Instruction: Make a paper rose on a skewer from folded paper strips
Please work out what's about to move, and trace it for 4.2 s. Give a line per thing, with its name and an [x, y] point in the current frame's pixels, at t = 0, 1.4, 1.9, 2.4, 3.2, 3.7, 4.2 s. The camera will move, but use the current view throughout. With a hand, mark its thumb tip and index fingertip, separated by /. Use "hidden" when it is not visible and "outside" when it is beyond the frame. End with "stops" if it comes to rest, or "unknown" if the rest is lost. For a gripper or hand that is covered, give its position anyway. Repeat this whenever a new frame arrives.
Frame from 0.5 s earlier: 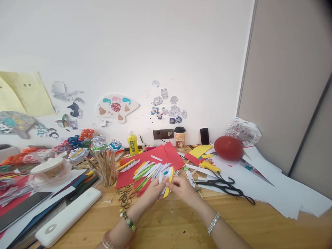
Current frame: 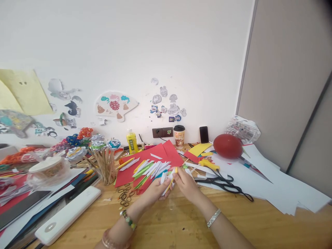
bundle of white folded paper strips: [164, 182] hidden hidden hidden [159, 176] stops
white folded paper strip: hidden hidden hidden hidden [173, 171] [179, 167] [173, 173]
left hand: [172, 178]/[170, 190] [147, 173]/[144, 177] [144, 171]/[143, 173] [145, 173]/[144, 174] [170, 179]/[164, 182] unknown
right hand: [173, 173]/[170, 173] [174, 169]/[169, 172] [172, 171]/[168, 175] [170, 173]/[167, 179] [171, 173]/[171, 177] [179, 165]/[178, 173] [171, 172]/[173, 179]

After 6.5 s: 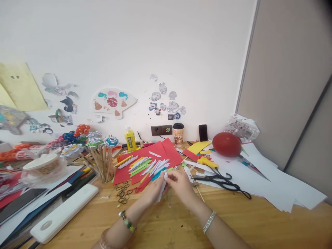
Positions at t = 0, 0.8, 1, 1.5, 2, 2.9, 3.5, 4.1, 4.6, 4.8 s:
bundle of white folded paper strips: [162, 187] hidden hidden hidden [165, 182] [158, 176] [159, 178] stops
left hand: [165, 172]/[165, 190] [146, 171]/[142, 176] [146, 170]/[143, 172] [142, 171]/[144, 172] [163, 180]/[168, 178] [171, 176]/[172, 172] [172, 179]/[174, 176] [173, 179]/[173, 183] [172, 181]/[173, 183] [165, 178]/[166, 181]
right hand: [166, 178]/[164, 180] [173, 172]/[172, 171] [172, 174]/[170, 173] [172, 174]/[169, 174] [176, 164]/[177, 169] [172, 168]/[174, 165] [178, 162]/[177, 168] [173, 167]/[173, 171] [172, 168]/[171, 172] [173, 169]/[169, 168]

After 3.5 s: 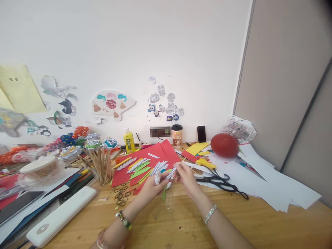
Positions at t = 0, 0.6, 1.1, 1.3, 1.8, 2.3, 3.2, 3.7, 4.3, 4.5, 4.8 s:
bundle of white folded paper strips: [158, 179] [159, 180] [160, 181] [160, 179] [151, 173] [166, 183] [166, 182] [158, 180] [160, 180] [156, 176] [154, 175]
blue folded paper strip: [157, 176] [157, 176] [157, 176] [157, 176] [157, 176] [157, 176] [157, 176] [157, 176] [171, 169] stops
left hand: [170, 180]/[172, 178] [171, 180]/[171, 184] [170, 182]/[171, 185] [164, 179]/[164, 182] [154, 174]/[154, 180] [170, 180]/[174, 176] [165, 184]/[168, 179] [154, 184]/[160, 183] [160, 182]/[165, 177] [164, 176]/[164, 180] [163, 174]/[160, 178]
right hand: [176, 164]/[175, 169] [171, 168]/[171, 173] [170, 169]/[169, 173] [171, 171]/[168, 169] [169, 178]/[167, 181] [172, 174]/[174, 174] [171, 176]/[171, 171] [171, 175]/[171, 171] [174, 169]/[174, 165] [176, 166]/[177, 162] [176, 164]/[177, 167]

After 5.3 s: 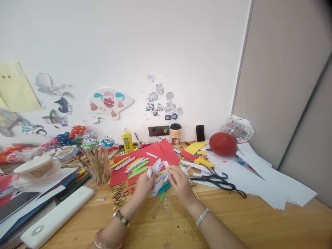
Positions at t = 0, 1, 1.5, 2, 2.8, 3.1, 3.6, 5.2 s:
bundle of white folded paper strips: [150, 172] [150, 172] [129, 167] [139, 168] [148, 170] [152, 174] [154, 175] [160, 180]
small bunch of white paper strips: hidden hidden [155, 169] [153, 168] [157, 162] [163, 166] [164, 169] hidden
left hand: [158, 172]/[156, 180] [161, 169]/[159, 173] [138, 163]/[138, 168] [148, 165]/[147, 170] [158, 168]/[158, 166] [164, 173]/[163, 169] [167, 175]/[166, 176] [162, 170]/[163, 176]
right hand: [171, 175]/[165, 171] [166, 180]/[159, 176] [162, 171]/[162, 170] [162, 166]/[160, 168] [161, 163]/[160, 155] [165, 162]/[166, 154] [167, 161]/[165, 156] [163, 165]/[162, 167]

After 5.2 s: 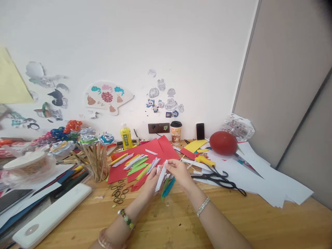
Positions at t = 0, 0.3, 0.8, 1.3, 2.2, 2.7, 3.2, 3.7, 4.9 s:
bundle of white folded paper strips: [161, 178] [162, 181] [155, 169] [161, 180] [161, 186] [153, 175] [153, 175] [152, 173] [151, 178]
left hand: [164, 168]/[164, 174] [164, 168]/[167, 178] [162, 167]/[161, 172] [164, 169]/[165, 180] [162, 168]/[167, 180] [150, 164]/[153, 170] [153, 164]/[154, 167] [152, 162]/[157, 168] [150, 162]/[153, 175]
right hand: [165, 163]/[163, 165] [162, 168]/[161, 167] [166, 165]/[167, 167] [164, 166]/[164, 166] [161, 169]/[159, 166] [153, 181]/[154, 165] [157, 180]/[155, 163] [159, 180]/[152, 167] [153, 178]/[146, 177]

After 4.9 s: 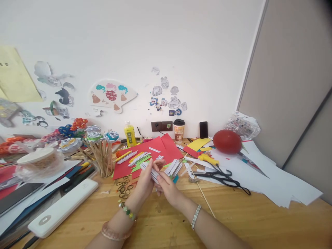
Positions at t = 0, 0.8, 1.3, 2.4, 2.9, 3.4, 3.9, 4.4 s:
left hand: [153, 159]/[157, 172] [158, 164]/[162, 164] [160, 162]/[163, 166] [144, 155]/[146, 171] [146, 157]/[149, 169] [143, 154]/[148, 165] [147, 155]/[147, 168] [144, 155]/[147, 167]
right hand: [157, 175]/[150, 173] [162, 173]/[159, 179] [158, 174]/[158, 181] [156, 175]/[158, 182] [156, 178]/[159, 183] [154, 182]/[153, 189] [155, 178]/[157, 189] [156, 180]/[152, 178]

